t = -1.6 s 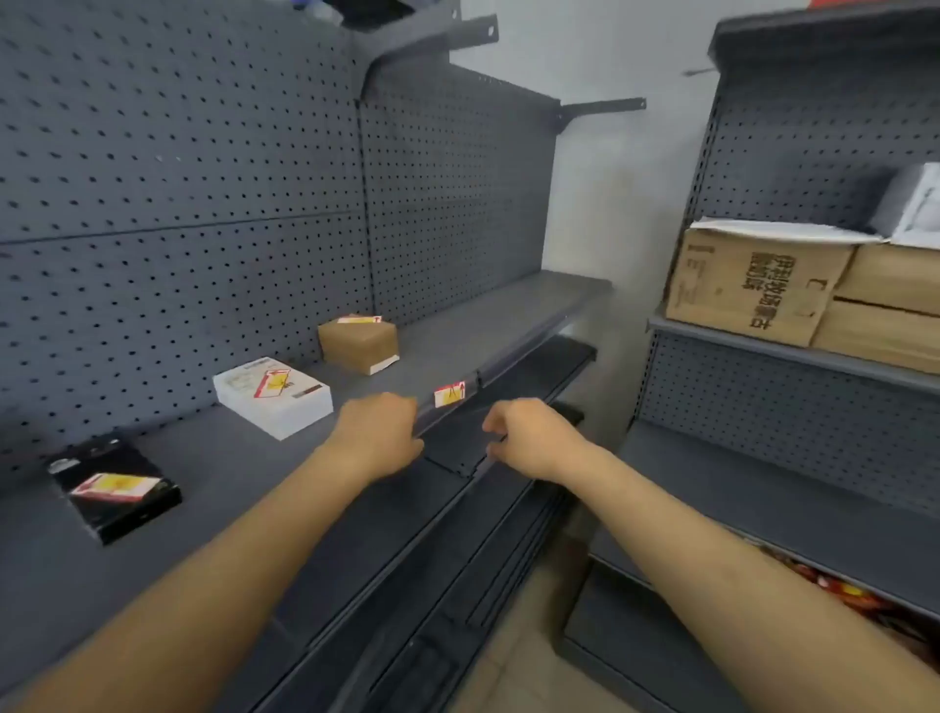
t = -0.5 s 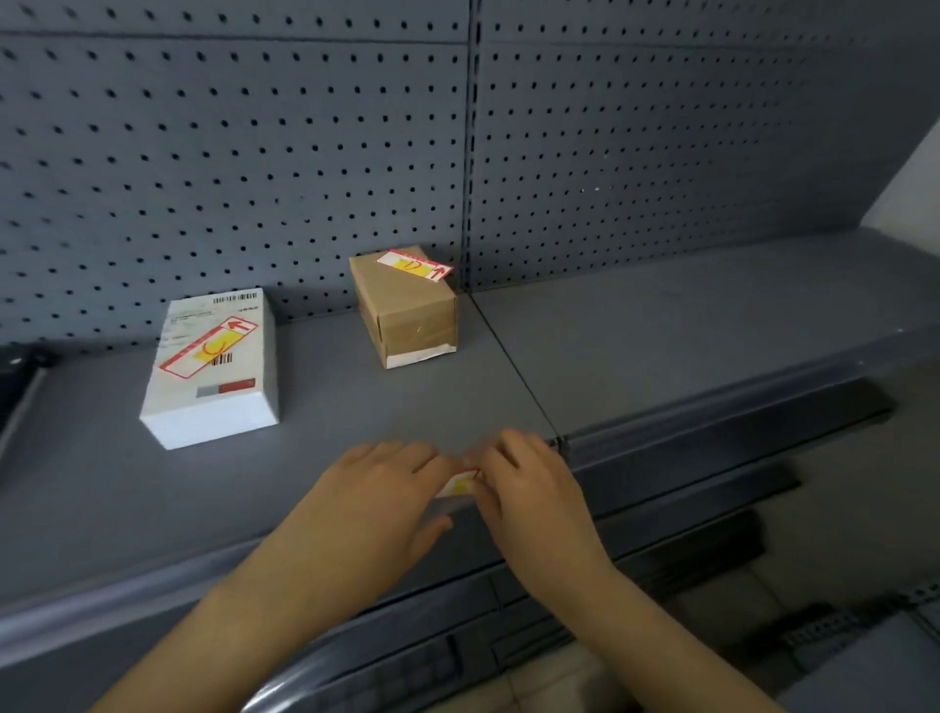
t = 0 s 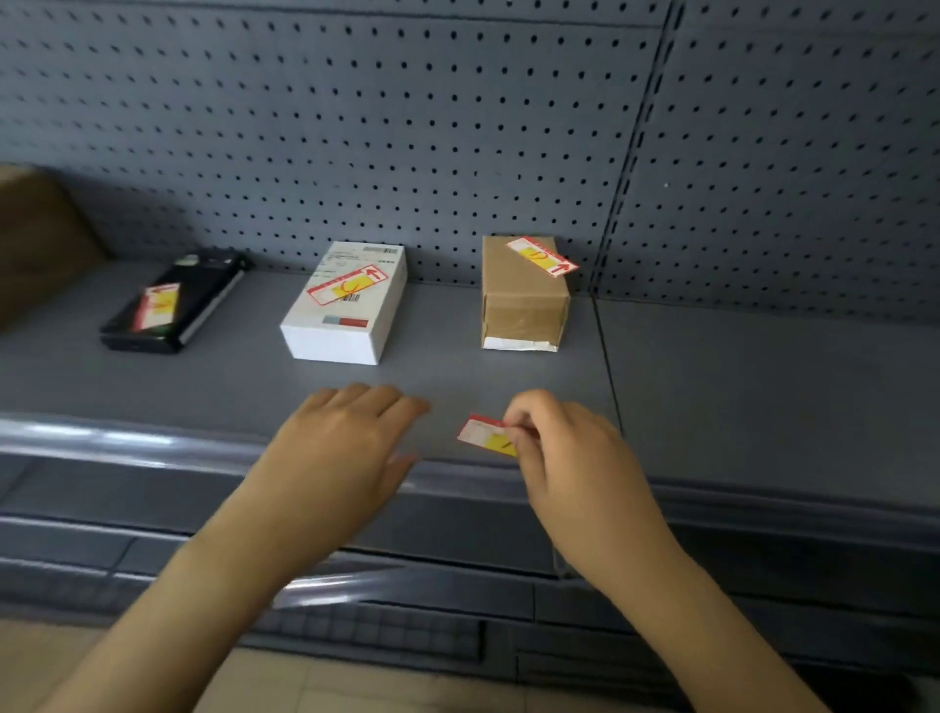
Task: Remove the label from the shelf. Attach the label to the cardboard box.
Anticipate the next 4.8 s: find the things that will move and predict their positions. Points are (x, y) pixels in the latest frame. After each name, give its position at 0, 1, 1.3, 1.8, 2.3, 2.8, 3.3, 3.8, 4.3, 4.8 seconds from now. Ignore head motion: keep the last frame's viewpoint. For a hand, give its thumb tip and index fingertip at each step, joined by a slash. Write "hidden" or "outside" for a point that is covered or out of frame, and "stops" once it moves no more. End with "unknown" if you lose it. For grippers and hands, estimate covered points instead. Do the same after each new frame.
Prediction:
red and yellow label marked A: (492, 437) outside outside outside outside outside outside outside outside outside
left hand: (393, 483)/(410, 425) outside outside outside outside outside outside outside outside outside
right hand: (511, 431)/(511, 438) outside outside outside outside outside outside outside outside outside

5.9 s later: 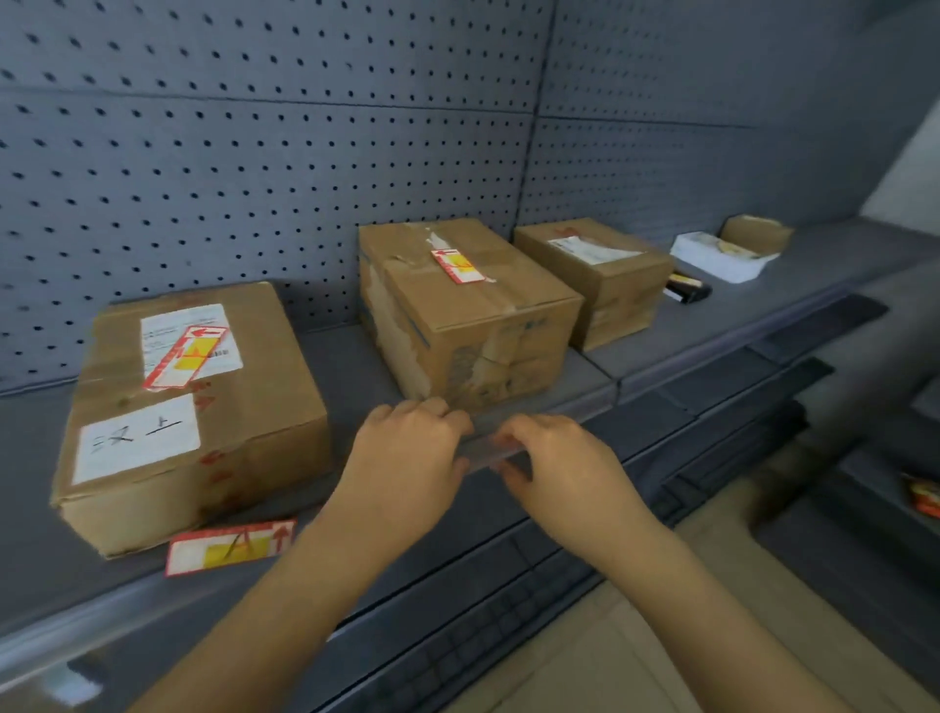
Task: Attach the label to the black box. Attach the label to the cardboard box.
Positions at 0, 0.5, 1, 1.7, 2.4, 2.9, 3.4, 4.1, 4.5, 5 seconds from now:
red and yellow label marked B: (686, 281) (686, 281) (686, 281) (682, 277) (679, 274) (696, 277) (723, 299) (725, 296) (740, 237) (723, 311)
left hand: (471, 455)/(470, 427) (809, 408)/(809, 380) (839, 334)/(838, 316) (759, 263)/(749, 257) (681, 252)/(668, 246) (690, 246)/(677, 241) (704, 259)/(690, 258) (721, 265)/(705, 262) (722, 277)/(706, 276) (713, 364)/(690, 360)
right hand: (495, 455)/(493, 441) (824, 420)/(822, 404) (858, 350)/(853, 345) (779, 275)/(772, 273) (678, 270)/(671, 265) (688, 277)/(673, 266) (707, 277)/(700, 278) (731, 305)/(712, 285) (734, 241)/(729, 238) (715, 291)/(724, 305)

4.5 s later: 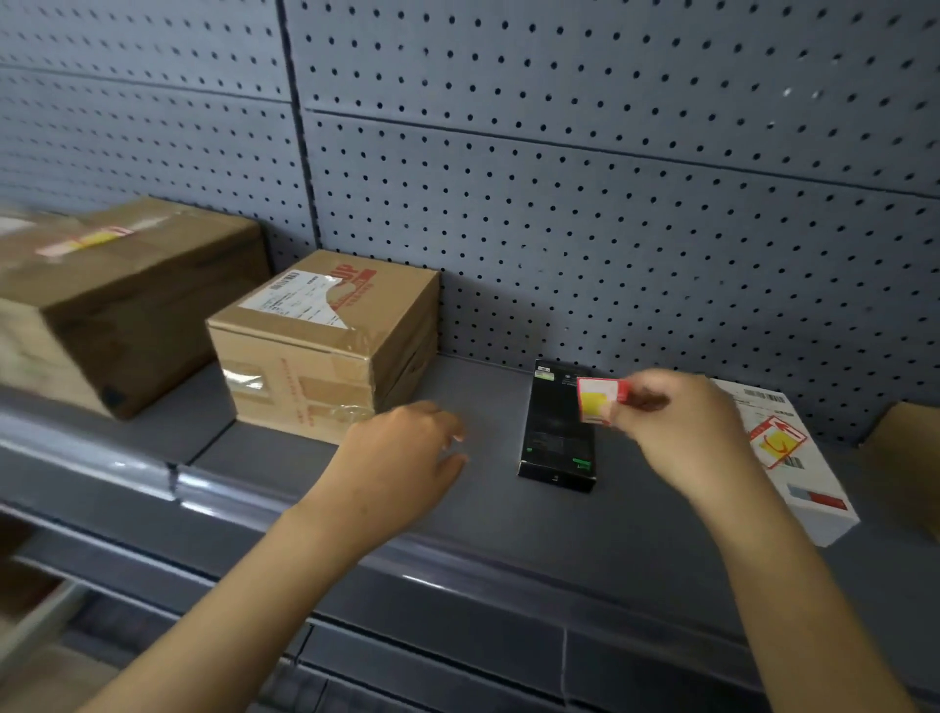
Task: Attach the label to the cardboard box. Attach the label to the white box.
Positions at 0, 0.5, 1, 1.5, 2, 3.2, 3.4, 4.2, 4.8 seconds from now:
red and yellow label marked B: (599, 400) (74, 416) outside outside (10, 393) (33, 396) (35, 408) (20, 406) (20, 406)
left hand: (468, 445)/(469, 430) outside outside outside outside outside outside outside/(11, 406) (222, 627)/(281, 589)
right hand: (609, 406)/(601, 395) (105, 393)/(11, 406) outside outside outside (7, 392)/(0, 385) outside (47, 449)/(69, 441) (244, 698)/(300, 668)

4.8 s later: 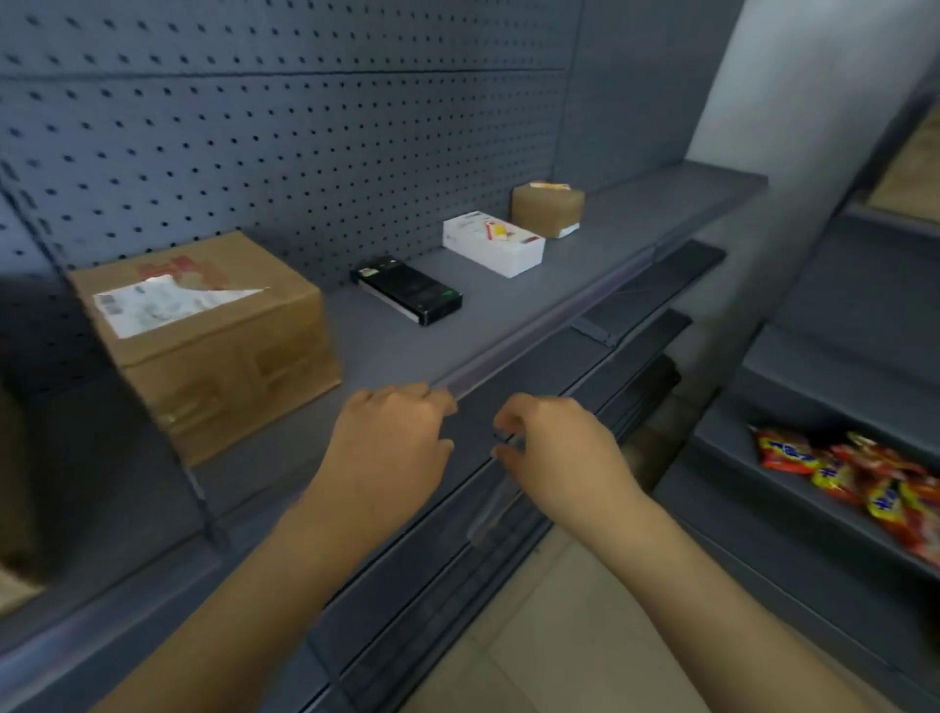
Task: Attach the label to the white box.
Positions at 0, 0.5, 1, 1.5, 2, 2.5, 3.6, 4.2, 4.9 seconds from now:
red and yellow label marked C: (496, 231) (496, 231) (496, 231) (496, 230) (488, 233) (492, 224) (347, 404) (340, 410) (317, 455)
left hand: (456, 427)/(458, 389) (546, 336)/(543, 319) (525, 248)/(524, 236) (486, 229)/(483, 222) (470, 224)/(460, 224) (467, 235)/(457, 231) (307, 444)/(291, 425) (309, 475)/(306, 449) (317, 494)/(314, 459)
right hand: (494, 435)/(495, 409) (580, 339)/(578, 326) (563, 254)/(558, 251) (500, 227)/(485, 220) (480, 227)/(490, 227) (489, 205)/(476, 211) (339, 388)/(316, 392) (342, 396)/(322, 397) (322, 446)/(296, 441)

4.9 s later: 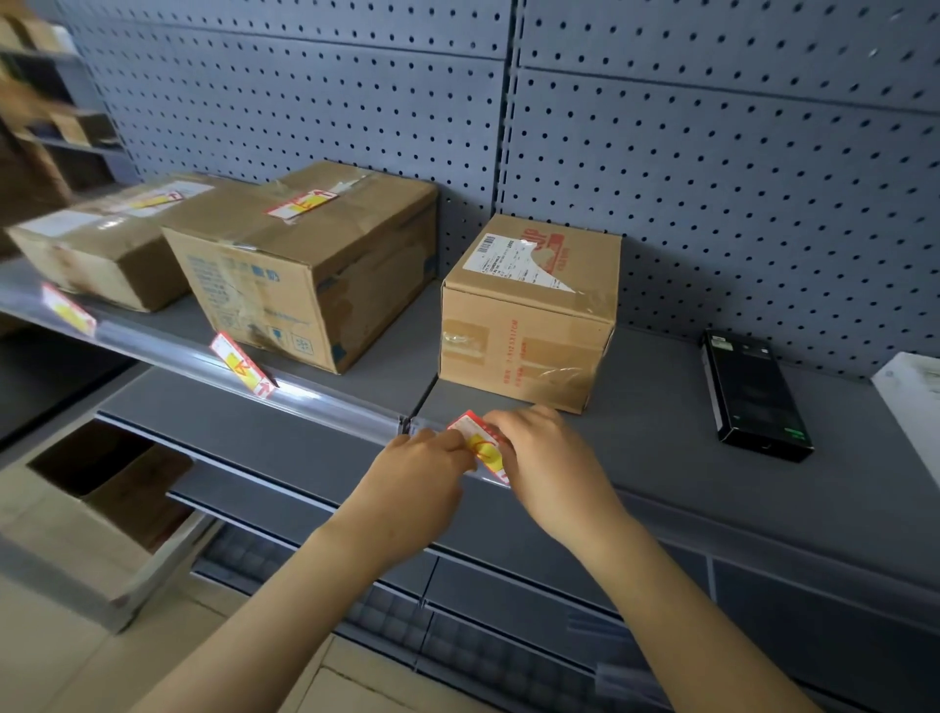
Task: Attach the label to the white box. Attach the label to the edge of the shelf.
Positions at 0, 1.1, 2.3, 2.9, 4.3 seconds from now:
red and yellow label marked D: outside outside outside outside (881, 467)
left hand: (460, 471)/(487, 447) (820, 497)/(831, 472) outside outside (902, 443)/(896, 423)
right hand: (496, 444)/(486, 422) (896, 550)/(894, 513) outside outside outside

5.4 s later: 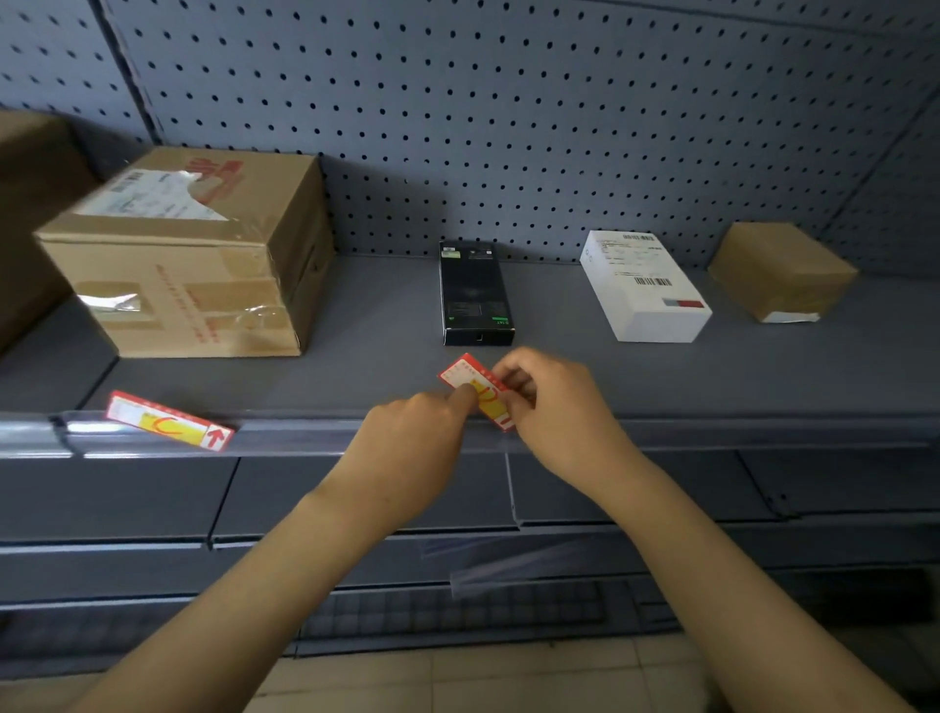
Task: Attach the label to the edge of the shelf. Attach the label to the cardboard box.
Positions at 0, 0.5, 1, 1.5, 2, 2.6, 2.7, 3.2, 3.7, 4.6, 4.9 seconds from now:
red and yellow label marked D: (480, 390) (487, 387) (484, 390) (477, 414) hidden hidden hidden hidden hidden outside hidden
red and yellow label marked E: hidden hidden hidden hidden outside outside outside outside outside outside (70, 261)
left hand: (450, 416)/(468, 398) (431, 491)/(468, 457) (436, 484)/(466, 451) (453, 441)/(474, 408) (292, 449)/(297, 423) outside outside outside outside outside outside
right hand: (495, 393)/(490, 382) (502, 387)/(499, 376) (498, 389)/(495, 379) (483, 409)/(480, 402) (414, 395)/(411, 355) outside outside outside outside outside (39, 241)/(54, 235)

